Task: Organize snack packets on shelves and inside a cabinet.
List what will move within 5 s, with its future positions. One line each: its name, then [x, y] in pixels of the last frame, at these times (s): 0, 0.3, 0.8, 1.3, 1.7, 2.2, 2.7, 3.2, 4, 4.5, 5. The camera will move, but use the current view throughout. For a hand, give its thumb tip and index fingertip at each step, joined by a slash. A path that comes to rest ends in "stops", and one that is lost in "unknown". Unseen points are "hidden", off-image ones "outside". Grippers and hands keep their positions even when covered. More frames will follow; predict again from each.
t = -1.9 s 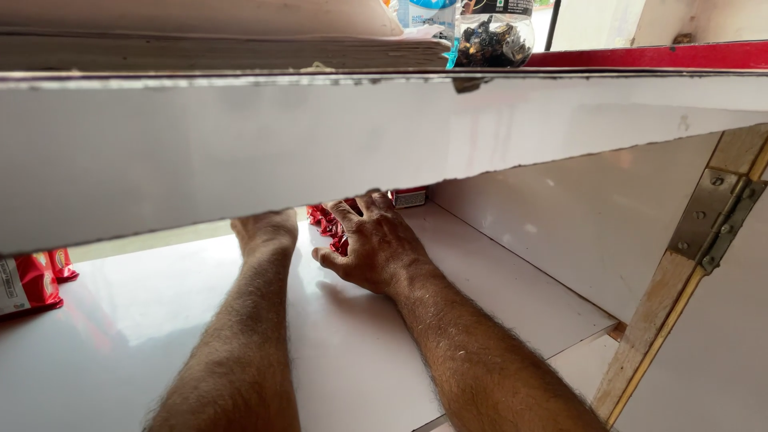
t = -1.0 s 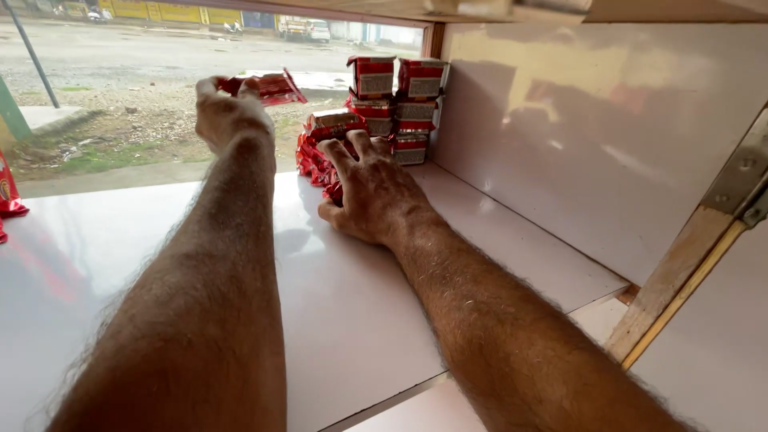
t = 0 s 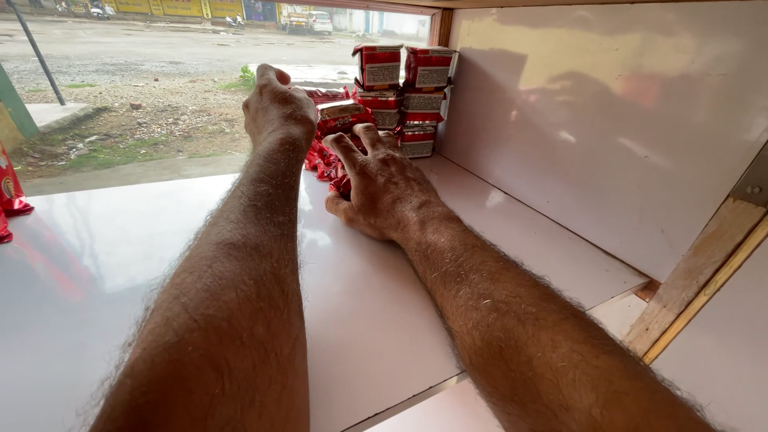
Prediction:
left hand: [289, 94]/[283, 82] [326, 102]/[324, 93] [330, 96]/[318, 90] [335, 84]/[303, 75] [262, 108]/[210, 108] [284, 212]/[258, 175] [314, 204]/[289, 163] [341, 231]/[300, 179] [349, 234]/[315, 165] [347, 235]/[316, 168] [332, 259]/[285, 198]
right hand: [330, 206]/[331, 137] [327, 210]/[324, 132] [329, 207]/[327, 129] [314, 200]/[327, 129] [311, 177]/[345, 116] [367, 141]/[378, 107] [389, 234]/[426, 168] [366, 254]/[390, 175] [364, 254]/[402, 163] [366, 250]/[394, 168] [366, 262]/[380, 190]

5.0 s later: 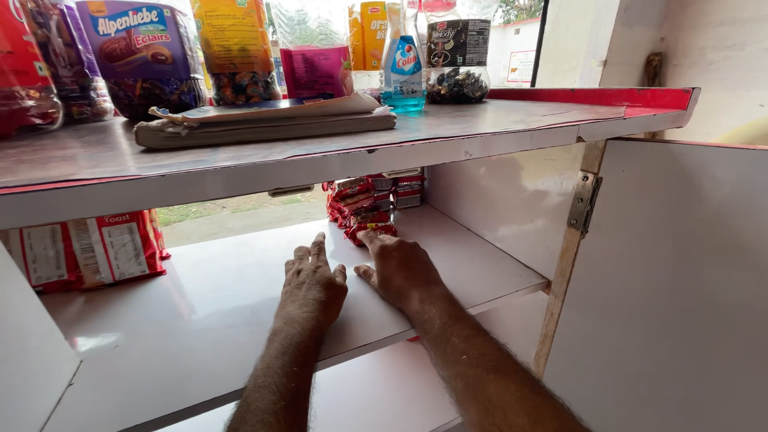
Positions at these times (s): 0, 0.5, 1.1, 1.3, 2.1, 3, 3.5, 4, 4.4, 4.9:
left hand: [341, 269]/[316, 238] [317, 320]/[303, 275] [310, 327]/[297, 280] [296, 325]/[288, 278] [290, 321]/[275, 289] [199, 389]/[193, 381] outside outside outside outside
right hand: [356, 269]/[364, 232] [337, 301]/[324, 286] [320, 315]/[306, 277] [313, 316]/[295, 282] [288, 322]/[289, 284] [186, 385]/[212, 273] outside outside outside/[31, 297] outside/[96, 319]

